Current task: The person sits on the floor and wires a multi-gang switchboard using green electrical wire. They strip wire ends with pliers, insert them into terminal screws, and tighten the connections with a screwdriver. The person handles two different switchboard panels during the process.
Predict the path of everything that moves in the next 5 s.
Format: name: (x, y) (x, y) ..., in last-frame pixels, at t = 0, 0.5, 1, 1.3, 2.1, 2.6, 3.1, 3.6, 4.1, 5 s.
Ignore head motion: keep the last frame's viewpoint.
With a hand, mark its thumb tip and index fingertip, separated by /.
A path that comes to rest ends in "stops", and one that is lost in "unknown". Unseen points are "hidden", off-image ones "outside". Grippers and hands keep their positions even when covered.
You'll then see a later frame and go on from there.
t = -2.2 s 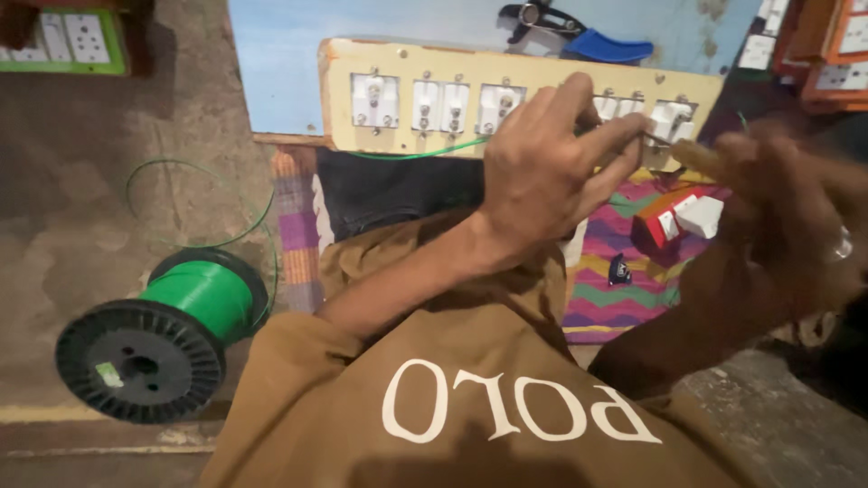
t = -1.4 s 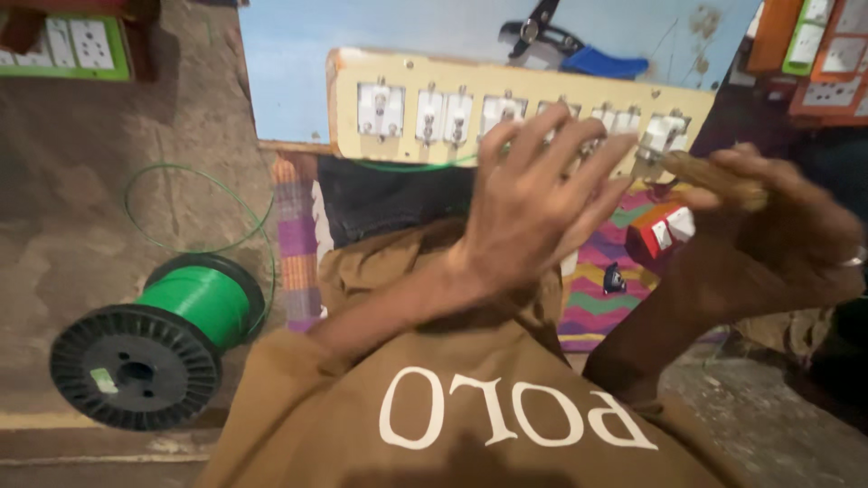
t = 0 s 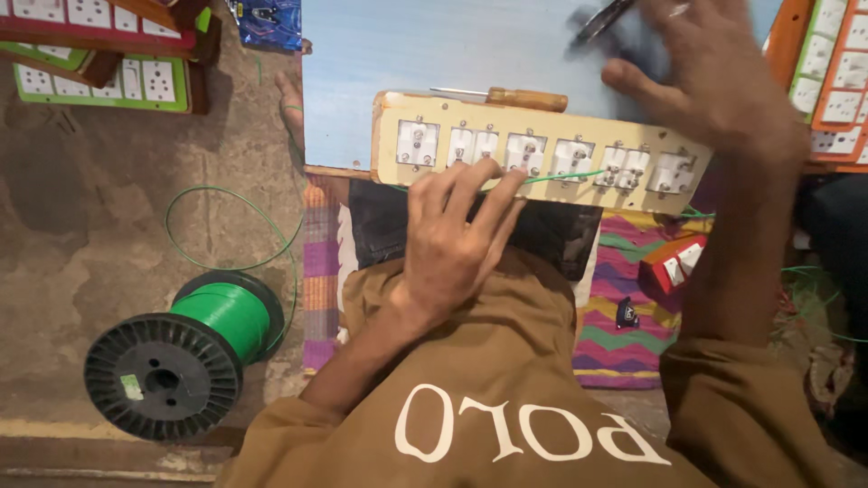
blue-handled wire stripper pliers: (613, 27) (817, 215) (471, 214) (471, 215) (503, 249) (546, 254) (663, 224) (676, 221) (667, 217) (730, 123)
long green wire from the spool: (404, 188) (408, 182) (320, 159) (323, 159) (346, 193) (355, 161) (407, 171) (427, 170) (421, 167) (431, 160)
short green wire piece: hidden hidden hidden hidden (538, 152) (538, 152) (583, 139) (649, 171) (647, 170) (615, 128)
left hand: (520, 206)/(518, 173) (487, 218)/(509, 181) (450, 164)/(449, 144) (456, 161)/(450, 147) (463, 227)/(461, 203) (505, 182)/(468, 188) (623, 183)/(622, 131) (657, 224)/(632, 164) (671, 205)/(617, 178) (660, 152)/(629, 127)
right hand: (591, 78)/(627, 0) outside/(797, 181) (466, 229)/(442, 205) (454, 230)/(435, 195) (485, 252)/(507, 219) (505, 285)/(520, 251) (625, 217)/(688, 170) (645, 222)/(675, 217) (656, 251)/(633, 215) (698, 129)/(779, 66)

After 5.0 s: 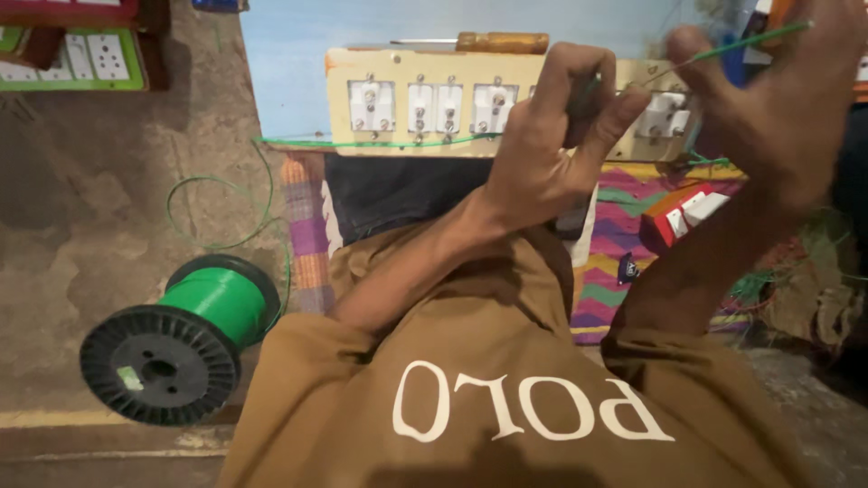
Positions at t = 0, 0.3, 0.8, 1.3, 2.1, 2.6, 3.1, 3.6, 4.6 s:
blue-handled wire stripper pliers: (732, 65) (655, 30) stops
long green wire from the spool: (380, 145) (395, 141) (411, 135) (410, 140) (400, 139) (404, 139) (402, 139) stops
short green wire piece: (597, 84) (624, 117) (647, 130) (607, 144) (614, 131) (646, 146) (645, 152) (642, 140) (626, 160)
left hand: (648, 109)/(611, 82) (658, 126)/(666, 92) (652, 131)/(658, 105) (660, 133)/(667, 108) (668, 127)/(677, 93) (669, 172)/(708, 108) (656, 164)/(697, 106) (675, 144)/(699, 103) (657, 163)/(637, 153)
right hand: (696, 74)/outside (666, 143)/(732, 102) (766, 115)/(773, 82) (784, 86)/(785, 88) (759, 98)/(758, 94) (692, 131)/(732, 115) (705, 134)/(731, 113) (772, 119)/(763, 105) (791, 166)/(839, 141)

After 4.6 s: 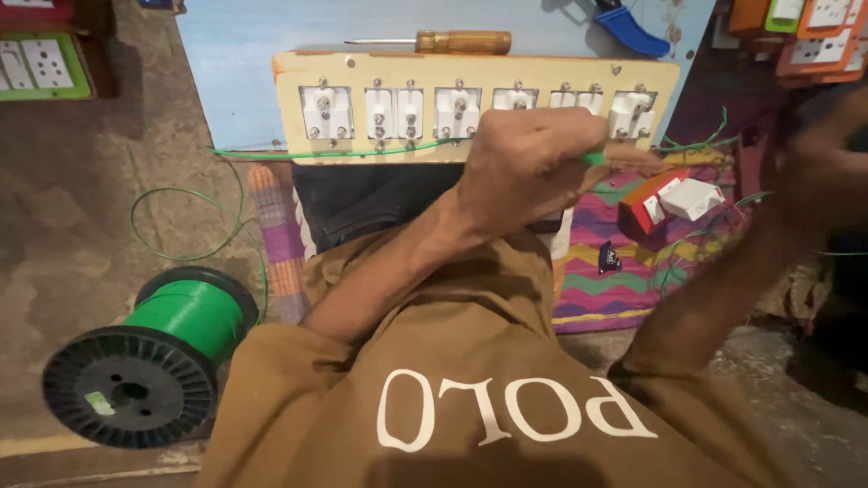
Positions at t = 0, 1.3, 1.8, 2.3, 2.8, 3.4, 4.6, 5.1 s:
amber-handled screwdriver: (439, 42) (439, 42) (439, 42) (439, 42) (439, 42) (495, 45) (587, 159) (615, 155)
long green wire from the spool: (353, 153) (340, 156) (347, 157) (342, 153) (343, 160) (154, 145) (260, 173) (241, 148)
short green wire piece: (594, 159) hidden hidden hidden hidden (592, 132) (527, 117) (510, 122)
left hand: (626, 162)/(605, 152) (600, 193)/(627, 177) (591, 188)/(627, 173) (592, 190)/(630, 175) (601, 186)/(634, 171) (243, 141)/(239, 200) (434, 114)/(404, 126) (433, 143)/(390, 68)
right hand: (764, 153)/(812, 127) (659, 199)/(661, 209) (618, 217)/(642, 208) (692, 226)/(635, 282) (763, 216)/(719, 213) (492, 51)/(488, 36) (519, 128)/(537, 115) (528, 137)/(537, 119)

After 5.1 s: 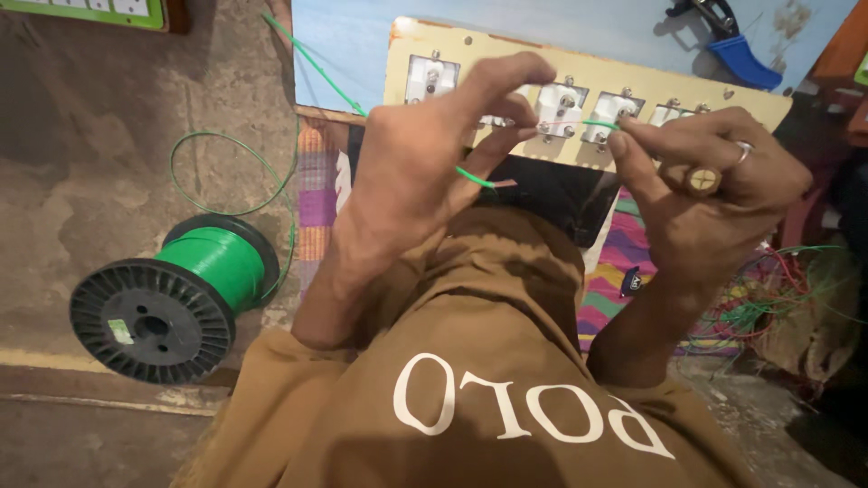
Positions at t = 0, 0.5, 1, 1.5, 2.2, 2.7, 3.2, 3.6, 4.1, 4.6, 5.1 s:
amber-handled screwdriver: (698, 178) (672, 168) (675, 164) (650, 155) (645, 147) (636, 143) (636, 147) (639, 131) (633, 127) stops
long green wire from the spool: (346, 99) (361, 105) (359, 109) (360, 112) (342, 83) (343, 84) (337, 89) (331, 107) (350, 129) stops
short green wire piece: (605, 125) (588, 127) (590, 126) (573, 112) (569, 118) (565, 106) (563, 114) (564, 107) stops
left hand: (531, 131)/(524, 44) (530, 115)/(545, 45) (530, 118)/(533, 52) (530, 109)/(520, 51) (487, 98)/(523, 49) (501, 112)/(522, 56) (490, 98)/(502, 64) (498, 93)/(465, 50) (498, 89)/(476, 51) (489, 96)/(449, 57) (491, 102)/(452, 55)
right hand: (617, 144)/(634, 127) (607, 145)/(621, 122) (613, 146)/(625, 122) (594, 133)/(607, 107) (603, 148)/(611, 123) (595, 135)/(604, 105) (592, 133)/(600, 105) (598, 137)/(611, 110) (597, 133)/(606, 111) stops

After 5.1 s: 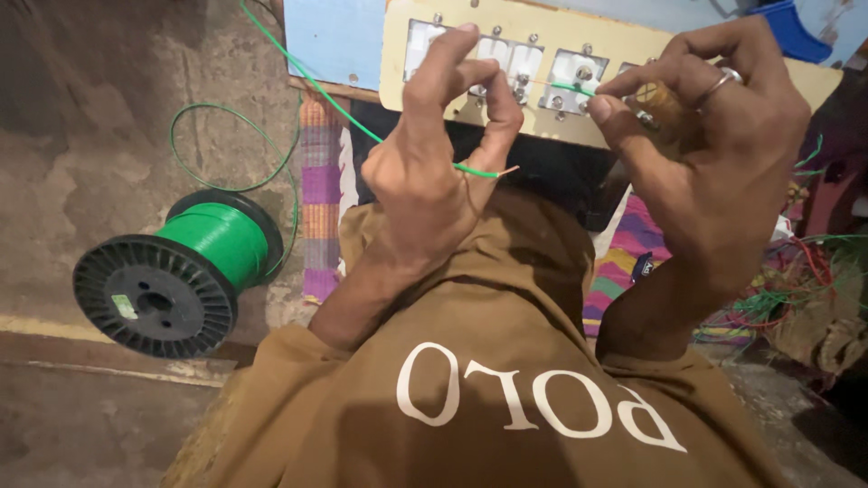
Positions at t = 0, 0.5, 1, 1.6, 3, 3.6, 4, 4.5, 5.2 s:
amber-handled screwdriver: (656, 103) (655, 106) (658, 107) (656, 107) (652, 85) (588, 70) (556, 85) (521, 102) (484, 99)
long green wire from the spool: (346, 114) (345, 114) (343, 104) (345, 116) (311, 110) (305, 104) (301, 104) (298, 102) (306, 102)
left hand: (501, 82)/(457, 29) (513, 89)/(443, 43) (512, 35)/(433, 4) (502, 64)/(430, 22) (492, 88)/(457, 21) (486, 95)/(473, 76) (483, 89)/(473, 67) (485, 85)/(479, 52) (486, 93)/(491, 44)
right hand: (613, 116)/(622, 91) (609, 119)/(623, 92) (609, 119)/(617, 91) (609, 120)/(617, 93) (589, 96)/(629, 92) (553, 76)/(666, 20) (530, 137)/(575, 100) (536, 132)/(566, 96) (475, 100)/(475, 46)

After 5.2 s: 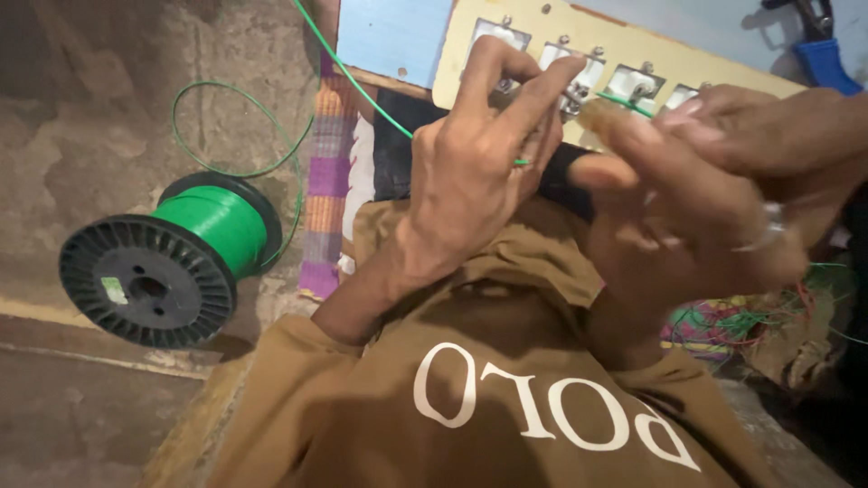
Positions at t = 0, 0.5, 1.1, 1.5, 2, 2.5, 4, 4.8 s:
amber-handled screwdriver: (608, 125) (705, 137) (692, 148) (685, 154) (700, 152) outside outside outside
long green wire from the spool: (369, 99) (375, 98) (389, 101) (423, 85) (418, 90) (401, 95) (522, 133) (511, 138)
left hand: (556, 107)/(578, 60) (586, 130)/(566, 46) (586, 126)/(604, 79) (582, 139)/(618, 76) (590, 144)/(622, 76) (583, 107)/(605, 74) (802, 195)/(801, 175) (718, 199)/(782, 172)
right hand: (587, 122)/(622, 71) (686, 135)/(784, 109) (611, 181)/(659, 165) (604, 177)/(655, 163) (611, 177)/(652, 159) (812, 185)/outside outside outside

